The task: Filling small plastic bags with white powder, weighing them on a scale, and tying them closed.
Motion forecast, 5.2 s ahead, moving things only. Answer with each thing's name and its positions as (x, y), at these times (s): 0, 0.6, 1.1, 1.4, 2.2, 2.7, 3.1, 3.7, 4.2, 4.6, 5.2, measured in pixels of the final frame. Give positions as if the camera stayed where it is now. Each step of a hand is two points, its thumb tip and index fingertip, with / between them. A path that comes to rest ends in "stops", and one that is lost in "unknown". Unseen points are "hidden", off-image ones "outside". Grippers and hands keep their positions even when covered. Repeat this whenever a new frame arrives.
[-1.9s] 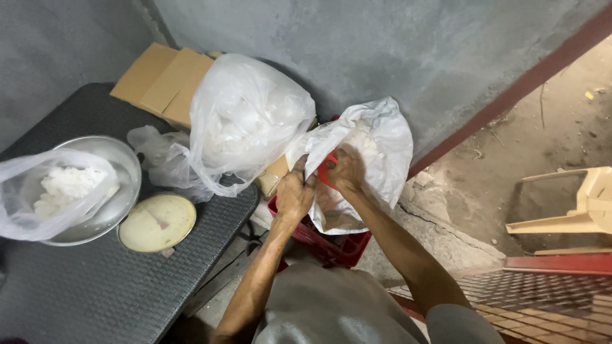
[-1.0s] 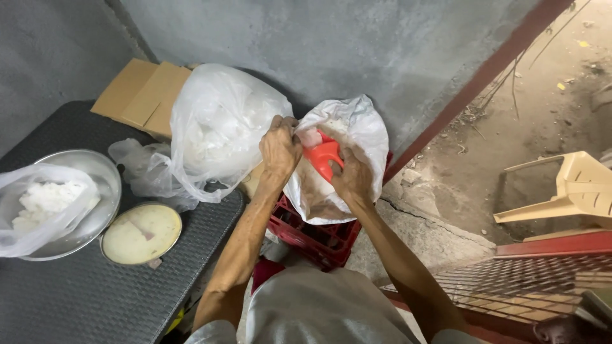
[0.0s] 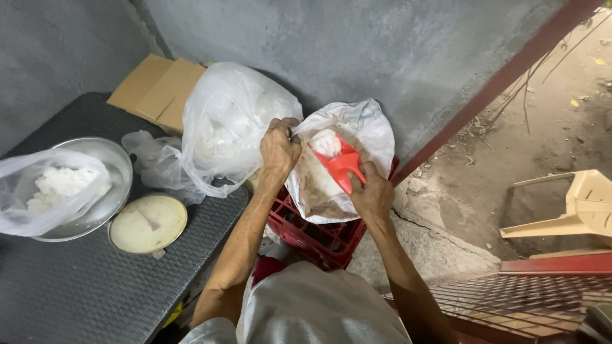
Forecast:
red plastic scoop: (341, 164) (357, 148) (290, 145) (220, 152) (122, 157) (96, 162) (108, 159) (117, 161) (166, 141) (286, 139) (337, 157)
small translucent plastic bag of white powder: (54, 191) (54, 191) (54, 191) (54, 191) (56, 191) (61, 192) (61, 189) (62, 187) (40, 190) stops
left hand: (291, 137)/(295, 122) (292, 141)/(289, 129) (233, 173)/(234, 154) (110, 198)/(110, 181) (22, 204)/outside (10, 199)/(15, 183) (15, 198)/(20, 182) (18, 196)/(17, 180) (15, 187)/outside (194, 178)/(194, 164) (324, 176)/(321, 159)
right hand: (349, 174)/(357, 166) (364, 165)/(374, 155) (287, 163)/(296, 159) (202, 171)/(211, 163) (51, 172)/(37, 168) outside (17, 157)/(33, 166) (44, 159)/(39, 165) (124, 164)/(131, 152) (271, 160)/(284, 147) (351, 151)/(358, 133)

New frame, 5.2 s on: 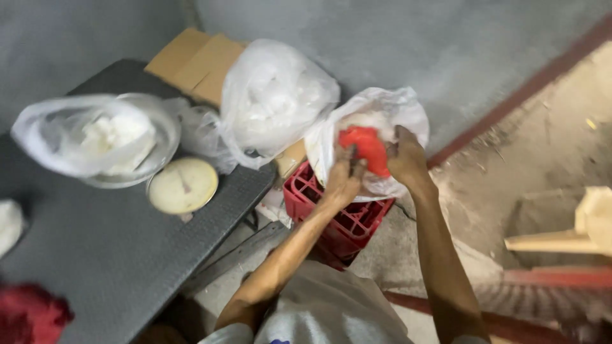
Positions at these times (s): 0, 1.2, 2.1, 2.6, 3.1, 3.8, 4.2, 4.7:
red plastic scoop: (365, 149) (385, 167) stops
small translucent plastic bag of white powder: (91, 137) (91, 137) (125, 139) (107, 119) (129, 129) (147, 117) (158, 134) (141, 143)
white woven sack of powder: (368, 143) (394, 155) stops
left hand: (360, 162)/(357, 146) (310, 143)/(312, 123) (87, 151)/(91, 144) (53, 120)/(61, 113) (85, 128)/(63, 120) (91, 126)/(110, 117) (113, 139)/(125, 140) (81, 136)/(91, 135)
right hand: (389, 142)/(398, 126) (337, 113)/(334, 104) (151, 117)/(159, 110) (140, 80)/(134, 83) (149, 104)/(161, 96) (179, 76)/(164, 78) (189, 85)/(177, 81) (165, 103)/(182, 98)

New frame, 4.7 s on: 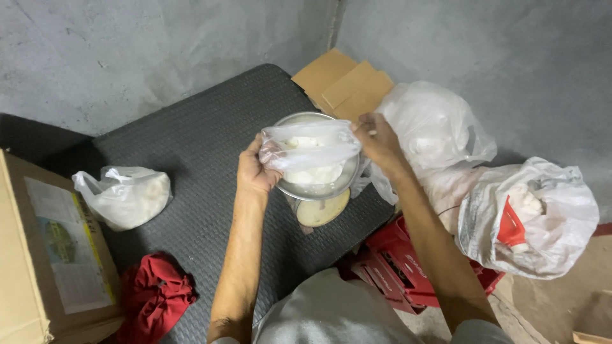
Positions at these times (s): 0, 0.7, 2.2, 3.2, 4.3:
left hand: (261, 135)/(271, 136) (260, 136)/(270, 136) (290, 149)/(265, 119) (301, 159)/(270, 127) (276, 160)/(264, 134)
right hand: (355, 125)/(359, 120) (353, 126)/(342, 121) (344, 130)/(347, 122) (328, 154)/(342, 124) (335, 128)/(340, 113)

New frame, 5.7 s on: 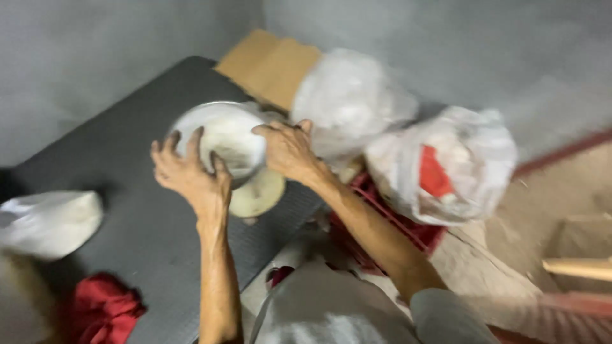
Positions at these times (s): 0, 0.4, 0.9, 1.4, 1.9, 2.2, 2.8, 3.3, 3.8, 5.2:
red plastic scoop: (434, 175) (434, 175) (432, 157) (422, 153) (461, 158) (471, 146) (448, 159) (453, 179) (437, 171) (418, 157)
white woven sack of powder: (449, 167) (449, 167) (451, 157) (441, 156) (427, 165) (426, 156) (433, 150) (443, 151) (441, 162) (446, 168)
left hand: (217, 160)/(201, 133) (370, 164)/(370, 135) (419, 143)/(424, 128) (412, 131)/(410, 113) (449, 228)/(452, 199) (449, 198)/(448, 198) (460, 215)/(445, 217) (405, 149)/(400, 117) (399, 158)/(409, 147) (423, 144)/(420, 140)
right hand: (278, 148)/(254, 128) (392, 142)/(385, 132) (442, 157)/(448, 143) (423, 159)/(436, 144) (475, 149)/(471, 153) (481, 141)/(485, 137) (459, 158)/(461, 156) (466, 188)/(468, 187) (441, 182)/(445, 172) (412, 158)/(427, 147)

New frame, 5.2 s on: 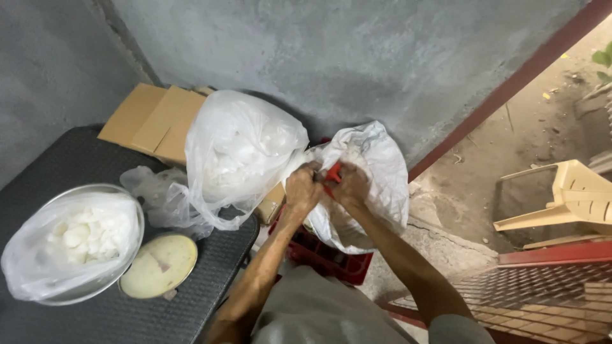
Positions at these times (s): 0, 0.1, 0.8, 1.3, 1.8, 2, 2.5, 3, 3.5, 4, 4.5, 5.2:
red plastic scoop: (334, 176) (333, 173) (354, 190) (330, 175) (355, 190) (359, 187) (376, 182) (386, 177) (364, 178) (219, 219) (126, 248) (70, 244)
small translucent plastic bag of white powder: (75, 243) (75, 243) (75, 243) (75, 243) (75, 243) (75, 243) (75, 243) (75, 243) (75, 243) (75, 243) (102, 233) (97, 232)
white woven sack of powder: (356, 185) (357, 182) (365, 185) (356, 181) (361, 184) (362, 183) (357, 178) (366, 176) (362, 184) stops
left hand: (323, 169)/(321, 165) (323, 168)/(319, 164) (314, 158)/(312, 153) (300, 160)/(300, 151) (310, 166)/(309, 152) (313, 176)/(307, 153) (337, 183)/(330, 182) (337, 198)/(340, 177) (291, 204)/(290, 182) (63, 262)/outside (47, 258)/(48, 252) (40, 249)/(52, 234)
right hand: (328, 179)/(340, 164) (328, 178)/(341, 164) (357, 204)/(369, 191) (333, 187)/(347, 169) (358, 205)/(369, 197) (364, 203)/(375, 197) (380, 196)/(395, 192) (394, 191)/(409, 182) (378, 191)/(390, 185) (241, 230)/(249, 220) (145, 253)/(154, 239) (88, 252)/(78, 234)

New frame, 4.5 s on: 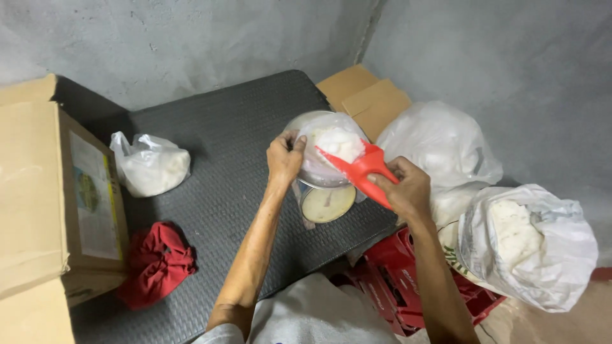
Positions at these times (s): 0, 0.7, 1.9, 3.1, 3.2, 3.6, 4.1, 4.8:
red plastic scoop: (360, 164) (348, 138) (344, 140) (353, 138) (355, 138) (362, 134) (366, 130) (360, 122)
left hand: (303, 137)/(298, 135) (306, 129)/(312, 125) (309, 124)/(315, 118) (307, 127)/(314, 120) stops
right hand: (371, 176)/(381, 171) (354, 149)/(358, 134) (355, 147)/(355, 140) (369, 139)/(362, 140) (374, 141)/(367, 145) (372, 137)/(370, 140) (381, 139)/(379, 137) (376, 127)/(367, 133)

